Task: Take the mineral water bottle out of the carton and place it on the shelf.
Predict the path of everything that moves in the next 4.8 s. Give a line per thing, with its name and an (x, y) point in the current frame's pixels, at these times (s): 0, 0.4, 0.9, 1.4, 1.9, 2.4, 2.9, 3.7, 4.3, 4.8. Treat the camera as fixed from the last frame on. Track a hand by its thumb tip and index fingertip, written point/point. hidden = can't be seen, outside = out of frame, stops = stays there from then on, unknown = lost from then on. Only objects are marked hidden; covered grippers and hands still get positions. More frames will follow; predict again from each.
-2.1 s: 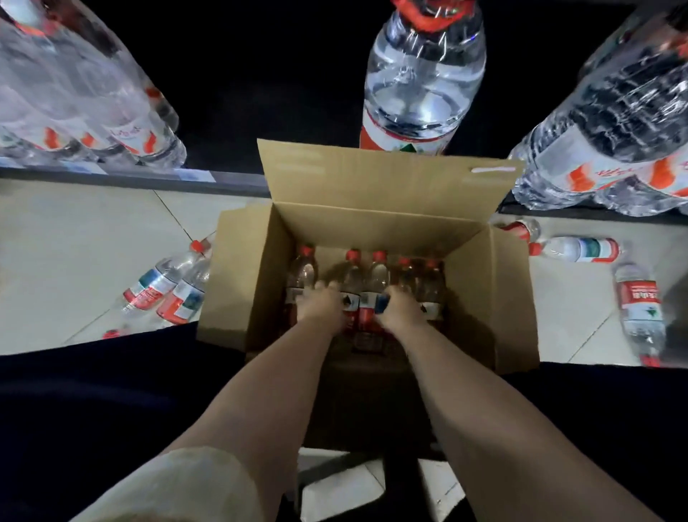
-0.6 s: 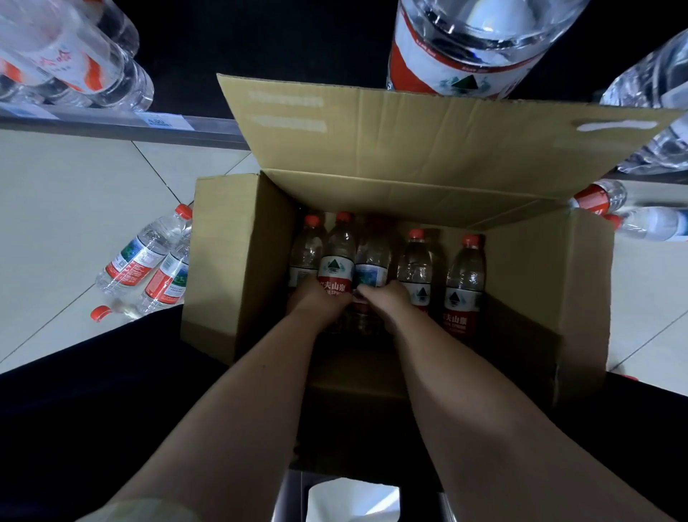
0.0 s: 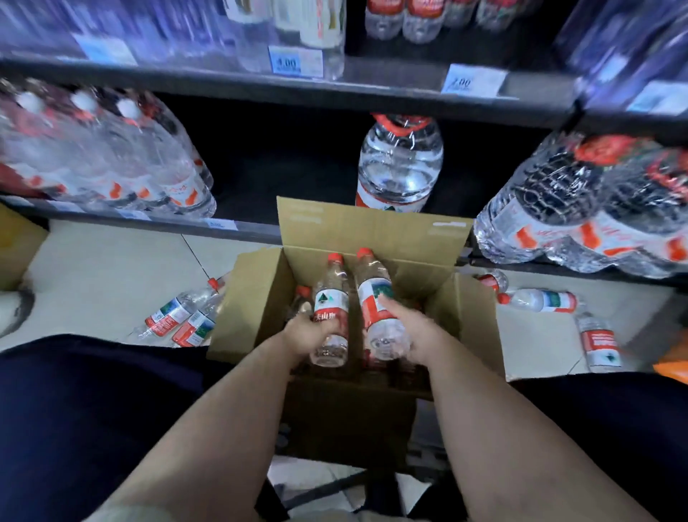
small red-capped water bottle: (331, 312) (359, 235) (424, 42) outside outside outside outside outside stops
small red-capped water bottle: (378, 305) (429, 237) (556, 83) outside outside outside outside outside outside outside
left hand: (343, 327)/(330, 329) (368, 265)/(353, 255) (450, 99)/(413, 87) outside (492, 13)/outside (483, 32)/outside (479, 28)/(448, 12) (466, 9)/(442, 29) (447, 5)/outside (372, 219)/(376, 195)
right hand: (374, 299)/(366, 318) (437, 249)/(404, 254) (552, 75)/(507, 96) outside (513, 8)/outside (493, 12)/outside (496, 16)/outside (501, 6)/outside (490, 20)/outside (415, 222)/(416, 197)

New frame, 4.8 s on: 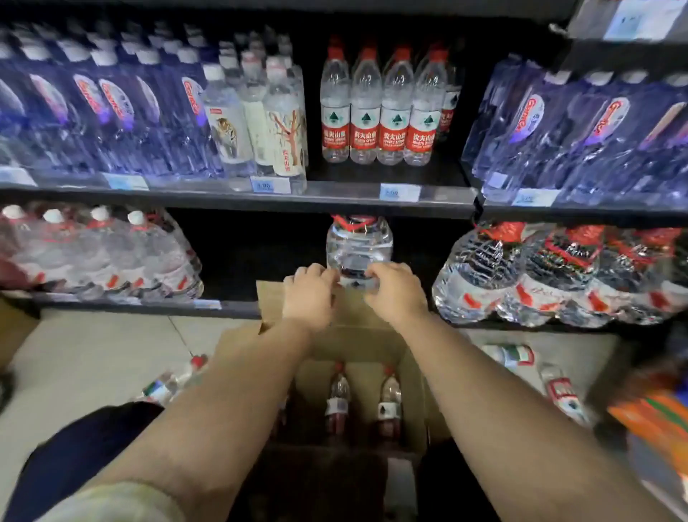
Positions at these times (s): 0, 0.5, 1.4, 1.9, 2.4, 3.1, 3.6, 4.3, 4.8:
small red-capped water bottle: (284, 411) (284, 411) (305, 400) (307, 389) (319, 319) (343, 142) (352, 114) (353, 131) (332, 122)
small red-capped water bottle: (338, 403) (338, 403) (335, 407) (345, 388) (363, 323) (426, 153) (399, 112) (387, 134) (364, 124)
left hand: (332, 296)/(335, 276) (308, 395)/(298, 376) (319, 409)/(299, 409) (315, 390)/(307, 398) (330, 341)/(319, 334) (356, 154)/(342, 154) (363, 131)/(348, 111) (368, 158)/(346, 133) (341, 151)/(324, 139)
right hand: (365, 296)/(365, 276) (345, 407)/(360, 397) (324, 420)/(343, 417) (336, 395)/(345, 396) (355, 339)/(356, 334) (420, 161)/(420, 151) (391, 131)/(407, 98) (368, 157)/(392, 133) (354, 149)/(369, 132)

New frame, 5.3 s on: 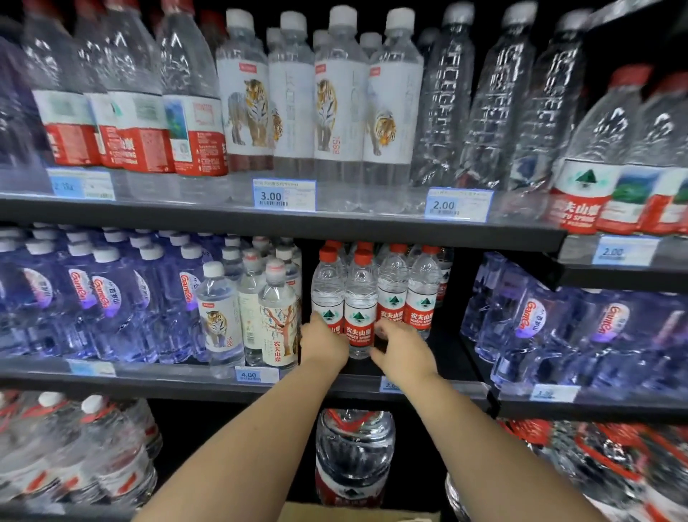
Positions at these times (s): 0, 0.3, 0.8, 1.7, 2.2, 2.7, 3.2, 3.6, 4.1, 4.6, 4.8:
small red-capped water bottle: outside outside outside outside outside outside outside (456, 385) (407, 308) (392, 306) (392, 305)
left hand: (342, 334)/(326, 319) (357, 379)/(355, 351) outside outside outside outside outside/(355, 480) (365, 396)/(365, 363) (362, 342)/(358, 319) (360, 356)/(357, 337) (365, 352)/(361, 332)
right hand: (369, 347)/(374, 332) (389, 403)/(389, 369) outside outside outside outside outside (435, 410)/(453, 370) (390, 323)/(406, 298) (379, 321)/(398, 300) (387, 328)/(403, 310)

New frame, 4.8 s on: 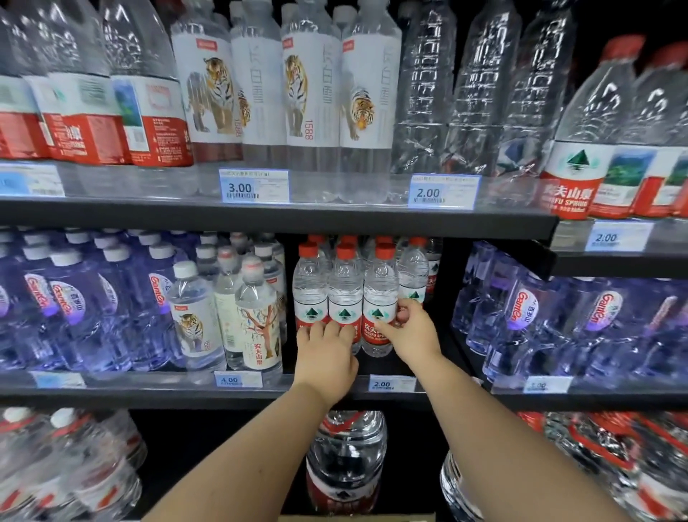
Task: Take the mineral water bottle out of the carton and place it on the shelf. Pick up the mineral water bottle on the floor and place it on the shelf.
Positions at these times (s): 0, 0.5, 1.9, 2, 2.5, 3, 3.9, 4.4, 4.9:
small red-capped water bottle: outside outside outside outside outside outside outside outside (502, 479)
left hand: (351, 352)/(347, 330) (464, 374)/(455, 333) outside outside outside outside outside outside/(518, 507) (388, 481)/(389, 427)
right hand: (374, 325)/(390, 305) (528, 417)/(520, 363) outside outside outside outside outside outside (514, 440)/(489, 449)

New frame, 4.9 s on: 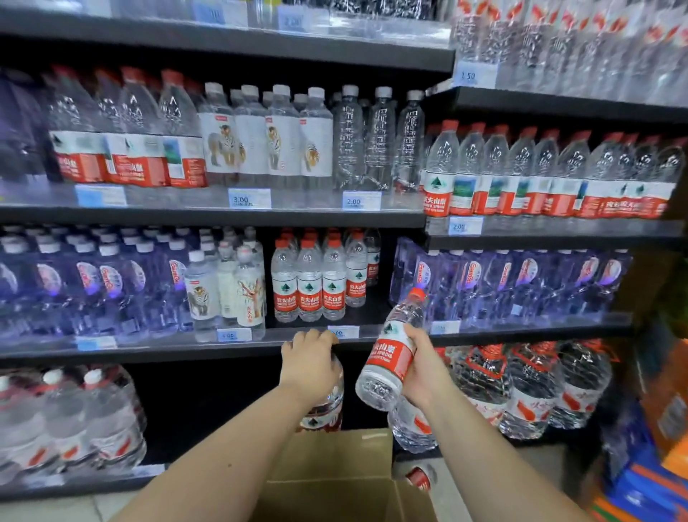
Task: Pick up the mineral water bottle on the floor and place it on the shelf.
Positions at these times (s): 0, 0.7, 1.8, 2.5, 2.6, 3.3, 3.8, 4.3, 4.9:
small red-capped water bottle: (392, 350) (375, 277) (381, 275) (375, 263) stops
left hand: (333, 357)/(334, 334) (347, 296)/(351, 282) (342, 316)/(346, 303) (347, 317)/(350, 306) (348, 317)/(350, 305) (355, 307)/(356, 295) (458, 385)/(453, 366) outside outside
right hand: (397, 328)/(387, 338) (370, 279)/(375, 267) (375, 297)/(389, 290) (376, 294)/(376, 280) (375, 302)/(372, 278) (381, 301)/(374, 283) (501, 417)/(502, 404) outside outside

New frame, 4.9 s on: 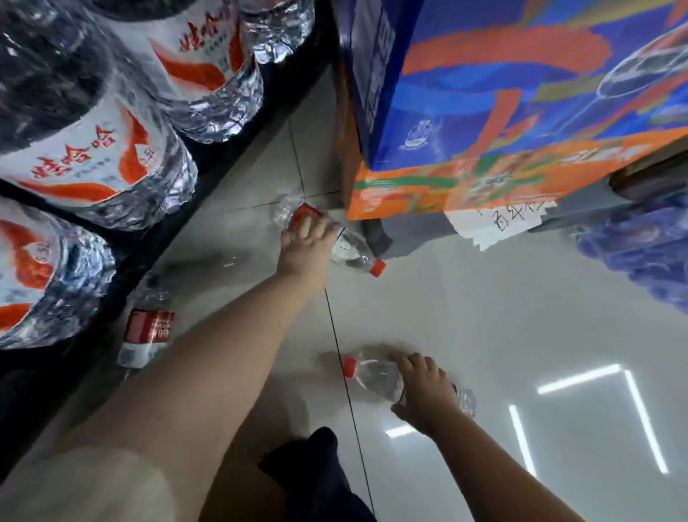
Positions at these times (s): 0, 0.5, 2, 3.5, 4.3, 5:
small red-capped water bottle: (327, 236) (317, 261) hidden hidden hidden hidden
small red-capped water bottle: (409, 385) (391, 357) hidden hidden hidden hidden
left hand: (319, 264)/(336, 222) (307, 272)/(316, 244) unknown
right hand: (397, 401)/(393, 355) (378, 374)/(402, 342) unknown

